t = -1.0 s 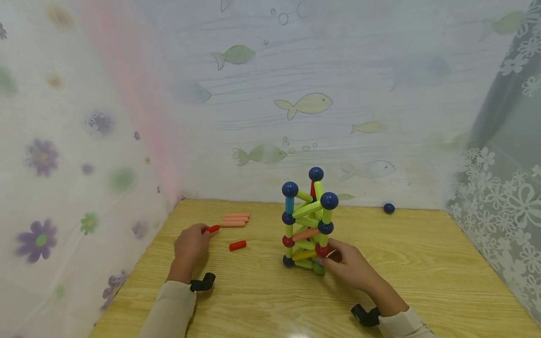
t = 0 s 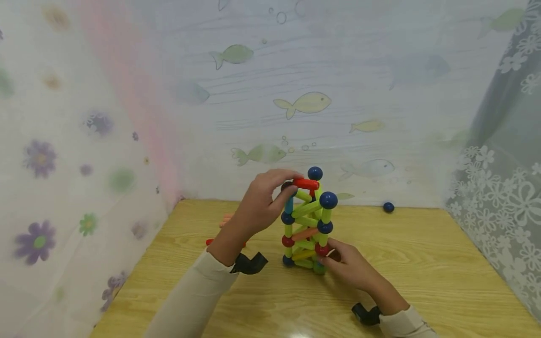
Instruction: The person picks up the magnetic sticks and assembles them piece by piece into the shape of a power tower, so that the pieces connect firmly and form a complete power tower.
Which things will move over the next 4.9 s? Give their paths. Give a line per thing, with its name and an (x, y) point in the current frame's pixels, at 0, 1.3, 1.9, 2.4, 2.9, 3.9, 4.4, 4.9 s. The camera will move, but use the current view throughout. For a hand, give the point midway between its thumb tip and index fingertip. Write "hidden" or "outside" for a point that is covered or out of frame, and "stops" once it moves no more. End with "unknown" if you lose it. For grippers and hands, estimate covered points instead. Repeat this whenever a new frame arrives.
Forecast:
short red magnetic stick: (237, 245) (237, 245) (237, 245) (238, 246) (254, 200) (316, 196) (313, 196) (296, 194)
left hand: (296, 184) (301, 221) (295, 220) (234, 242) (255, 204) (312, 197) (296, 223) (295, 220)
right hand: (313, 253) (312, 259) (327, 237) (318, 244) (318, 244) (317, 243) (318, 243) (308, 257)

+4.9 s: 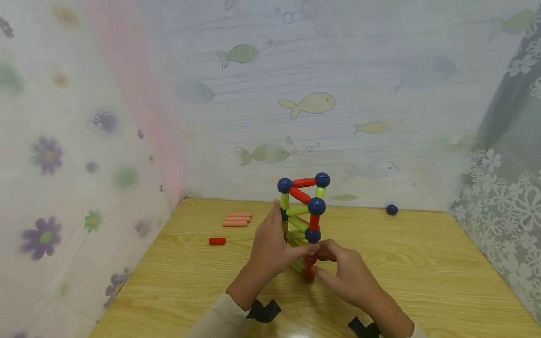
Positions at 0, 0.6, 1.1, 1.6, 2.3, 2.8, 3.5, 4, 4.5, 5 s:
short red magnetic stick: (303, 182) (317, 183) stops
short red magnetic stick: (300, 195) (301, 189) (298, 183) stops
short red magnetic stick: (217, 241) (217, 241) (217, 241) (220, 236) (302, 188) (308, 197) stops
long peach magnetic stick: (235, 223) (235, 223) (235, 223) (235, 223) (235, 223) (235, 223) (237, 224) (239, 225) (255, 206) (310, 157)
left hand: (298, 220) (300, 220) (260, 232) (224, 234) (303, 191) (307, 197) (244, 212) (237, 225) (260, 200) (307, 156)
right hand: (310, 257) (326, 244) (318, 246) stops

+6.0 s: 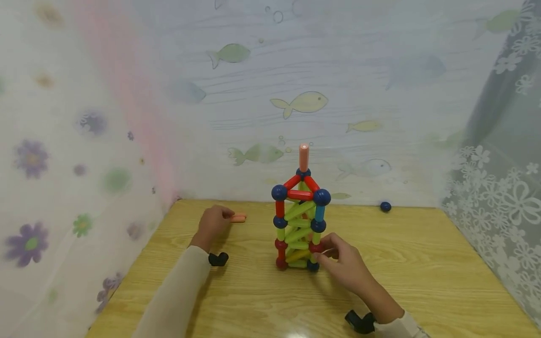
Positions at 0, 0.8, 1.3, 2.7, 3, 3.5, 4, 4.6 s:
long peach magnetic stick: (235, 220) (265, 168) (285, 168) stops
long peach magnetic stick: (238, 216) (238, 216) hidden (252, 176) (308, 179) (318, 173) stops
left hand: (232, 215) (263, 168) (281, 167) (258, 182) (309, 185) (317, 179) (280, 189) (279, 192)
right hand: (312, 249) (311, 251) (310, 253) (310, 254) (310, 254) (309, 255) (346, 232) (384, 211)

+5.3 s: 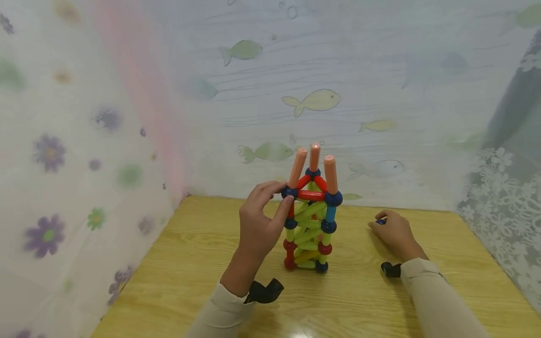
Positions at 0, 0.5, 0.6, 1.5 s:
long peach magnetic stick: (297, 168) (299, 165) (301, 164) (311, 162)
dark blue magnetic ball: (381, 222) (349, 149) (335, 149) (321, 147)
left hand: (288, 189) (312, 156) (316, 155) (325, 160)
right hand: (369, 220) (343, 151) (332, 148) (311, 140)

